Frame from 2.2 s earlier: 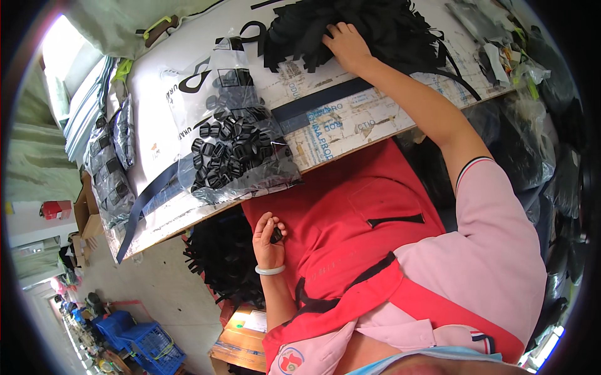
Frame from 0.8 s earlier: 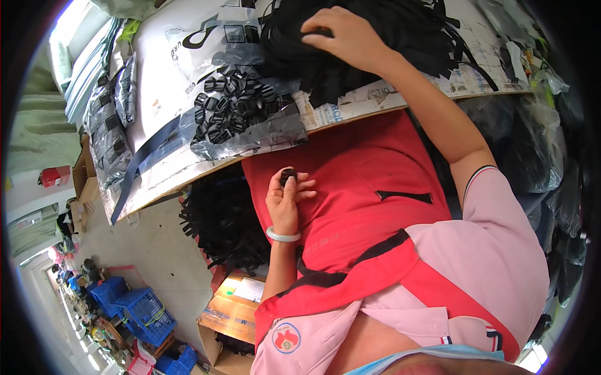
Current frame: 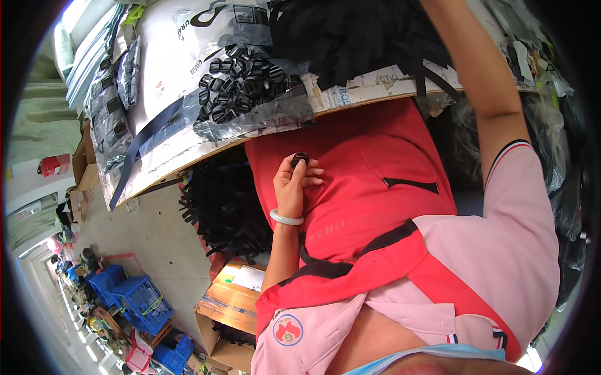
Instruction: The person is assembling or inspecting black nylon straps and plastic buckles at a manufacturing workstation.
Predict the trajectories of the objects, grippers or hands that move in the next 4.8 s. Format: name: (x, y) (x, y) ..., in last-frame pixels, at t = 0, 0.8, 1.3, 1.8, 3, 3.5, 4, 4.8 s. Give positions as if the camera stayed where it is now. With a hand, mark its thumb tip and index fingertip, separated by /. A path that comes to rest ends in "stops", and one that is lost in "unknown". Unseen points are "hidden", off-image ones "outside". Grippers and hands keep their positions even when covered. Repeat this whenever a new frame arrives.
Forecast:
black plastic buckle: (300, 160) (300, 155) (292, 142) (296, 143) (300, 177) hidden hidden hidden
black nylon strap: hidden hidden (343, 163) (345, 160) (304, 165) hidden hidden hidden
handful of black plastic buckles: hidden hidden hidden hidden hidden hidden (248, 81) (296, 144)
left hand: (301, 162)/(305, 157) (295, 156)/(299, 150) (293, 150)/(302, 148) (304, 154)/(300, 148) (287, 178)/(288, 169) (230, 166)/(221, 157) (258, 84)/(244, 75) (286, 117)/(296, 106)
right hand: outside (323, 45)/(328, 32) (310, 145)/(316, 152) (310, 141)/(312, 148) (310, 143)/(313, 149) (322, 160)/(323, 162) (325, 165)/(325, 163) (310, 118)/(311, 124)

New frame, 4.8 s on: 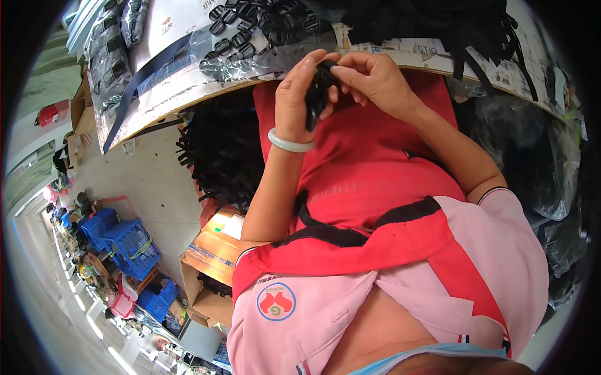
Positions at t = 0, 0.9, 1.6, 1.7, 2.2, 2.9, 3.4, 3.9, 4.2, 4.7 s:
handful of black plastic buckles: (316, 96) (333, 131) (339, 133) (339, 134) (335, 126) (317, 111) (322, 129) (326, 127) (319, 138) (200, 193)
black plastic buckle: hidden (345, 106) (353, 107) (354, 108) (349, 96) (339, 88) (335, 88) (336, 94) (336, 116) (204, 159)
black nylon strap: hidden hidden hidden hidden hidden (380, 113) (371, 127) (348, 111) (339, 127) (249, 147)
left hand: (311, 64)/(324, 55) (333, 103)/(343, 111) (345, 105)/(351, 110) (348, 109)/(352, 113) (345, 102)/(345, 103) (335, 100)/(332, 93) (323, 97)/(329, 94) (331, 100)/(331, 94) (326, 114)/(327, 106) (186, 175)/(193, 168)
right hand: (338, 70)/(337, 78) outside outside outside unknown

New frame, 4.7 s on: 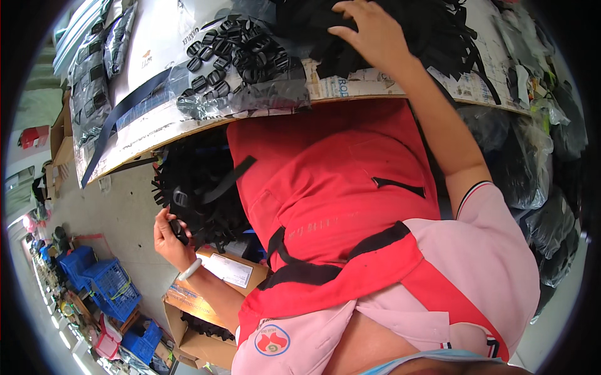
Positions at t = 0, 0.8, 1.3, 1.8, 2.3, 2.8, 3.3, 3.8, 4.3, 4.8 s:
handful of black plastic buckles: (178, 232) (281, 171) (273, 162) (275, 156) (278, 161) (282, 165) (286, 165) (250, 206) (222, 195) (274, 167)
black plastic buckle: hidden (285, 143) (277, 135) (283, 129) (288, 133) (284, 133) (287, 130) (269, 180) hidden hidden
black nylon strap: hidden (340, 165) (334, 153) (328, 153) (335, 154) (327, 154) (303, 152) (266, 167) hidden hidden
left hand: (164, 213)/(170, 207) (282, 143)/(287, 142) (284, 144)/(282, 139) (286, 142)/(279, 135) (289, 148)/(283, 140) (280, 137)/(289, 135) (287, 139)/(282, 130) (260, 186)/(263, 182) (211, 177)/(209, 159) (277, 143)/(279, 146)
right hand: (339, 18)/(340, 6) (300, 139)/(296, 132) (296, 130)/(299, 135) (293, 122)/(287, 125) (291, 120)/(281, 122) (290, 129)/(286, 126) (294, 128)/(295, 119) (289, 116)/(293, 121) (347, 19)/(352, 11) (342, 11)/(341, 7)

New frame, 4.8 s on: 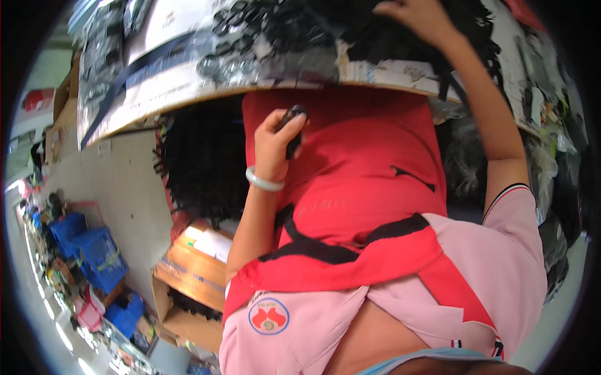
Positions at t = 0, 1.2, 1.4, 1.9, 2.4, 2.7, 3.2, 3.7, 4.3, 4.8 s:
black plastic buckle: (296, 114) (302, 117) (308, 122) (311, 126) (308, 125) (303, 124) (305, 119) (308, 114) (309, 108) (314, 122)
black nylon strap: hidden (382, 141) (377, 142) (376, 146) (371, 148) (361, 148) (354, 141) (323, 121) (324, 126) (319, 135)
left hand: (300, 118)/(302, 122) (297, 120)/(304, 111) (302, 125)/(311, 105) (300, 122)/(313, 114) (298, 118)/(312, 114) (296, 116)/(309, 111) (306, 114)/(314, 110) (300, 112)/(308, 108) (303, 114)/(308, 110) (303, 124)/(306, 117)
right hand: (387, 4)/outside (338, 100)/(335, 104) (335, 101)/(332, 108) (329, 113)/(328, 119) (323, 118)/(324, 125) (320, 118)/(319, 123) (314, 116)/(307, 111) (318, 115)/(315, 109) (322, 114)/(328, 119) (321, 116)/(320, 125)

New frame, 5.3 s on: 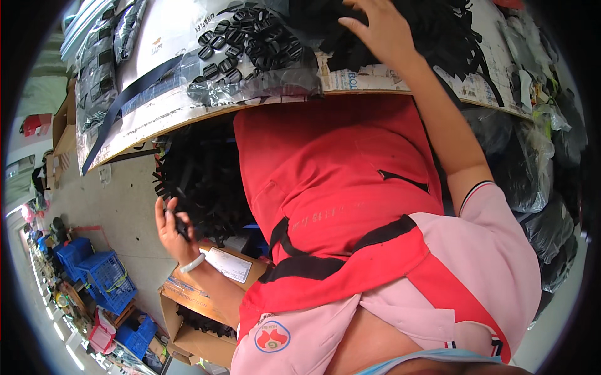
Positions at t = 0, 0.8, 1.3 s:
handful of black plastic buckles: (181, 228) (288, 164) (285, 156)
left hand: (166, 210)/(160, 196) (291, 135)/(289, 130) (291, 136)/(290, 129)
right hand: (345, 11)/outside (300, 129)/(300, 130) (299, 121)/(300, 128)

